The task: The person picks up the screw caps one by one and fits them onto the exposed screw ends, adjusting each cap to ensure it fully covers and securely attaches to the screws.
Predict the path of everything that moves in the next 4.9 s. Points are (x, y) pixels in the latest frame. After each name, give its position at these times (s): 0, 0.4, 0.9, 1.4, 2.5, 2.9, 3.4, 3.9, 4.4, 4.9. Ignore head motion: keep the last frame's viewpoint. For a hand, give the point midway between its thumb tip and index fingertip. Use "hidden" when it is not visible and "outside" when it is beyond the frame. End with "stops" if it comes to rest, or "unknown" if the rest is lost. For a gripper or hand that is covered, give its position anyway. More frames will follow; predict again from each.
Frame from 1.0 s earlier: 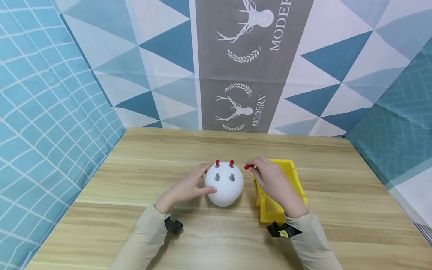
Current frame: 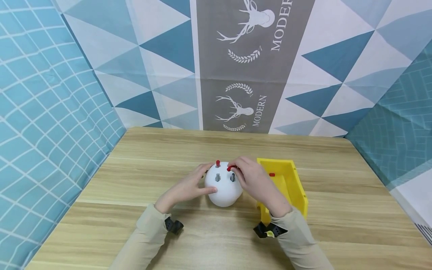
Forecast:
red screw cap: (229, 169) (222, 172) (218, 172) (218, 173) hidden hidden hidden hidden hidden (217, 175)
right hand: (226, 170) (219, 173) (215, 173) (212, 173) (210, 175) stops

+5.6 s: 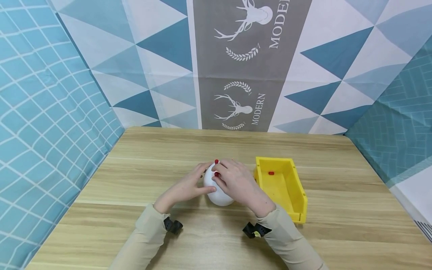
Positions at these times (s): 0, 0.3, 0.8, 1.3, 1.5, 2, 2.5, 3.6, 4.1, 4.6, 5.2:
right hand: (210, 175) (213, 172) (236, 163) (255, 157) (259, 156) (264, 160) (266, 167) (265, 175) (267, 176) (268, 173) (267, 169)

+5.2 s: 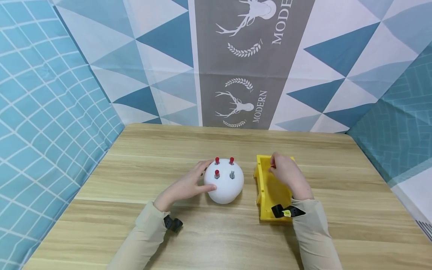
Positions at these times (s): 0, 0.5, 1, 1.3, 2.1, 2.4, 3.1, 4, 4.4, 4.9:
red screw cap: (273, 167) hidden hidden hidden (242, 167) (239, 167) (234, 168) (233, 170) stops
right hand: (268, 168) (266, 166) (259, 165) (252, 167) (234, 170) (229, 170) (227, 172) stops

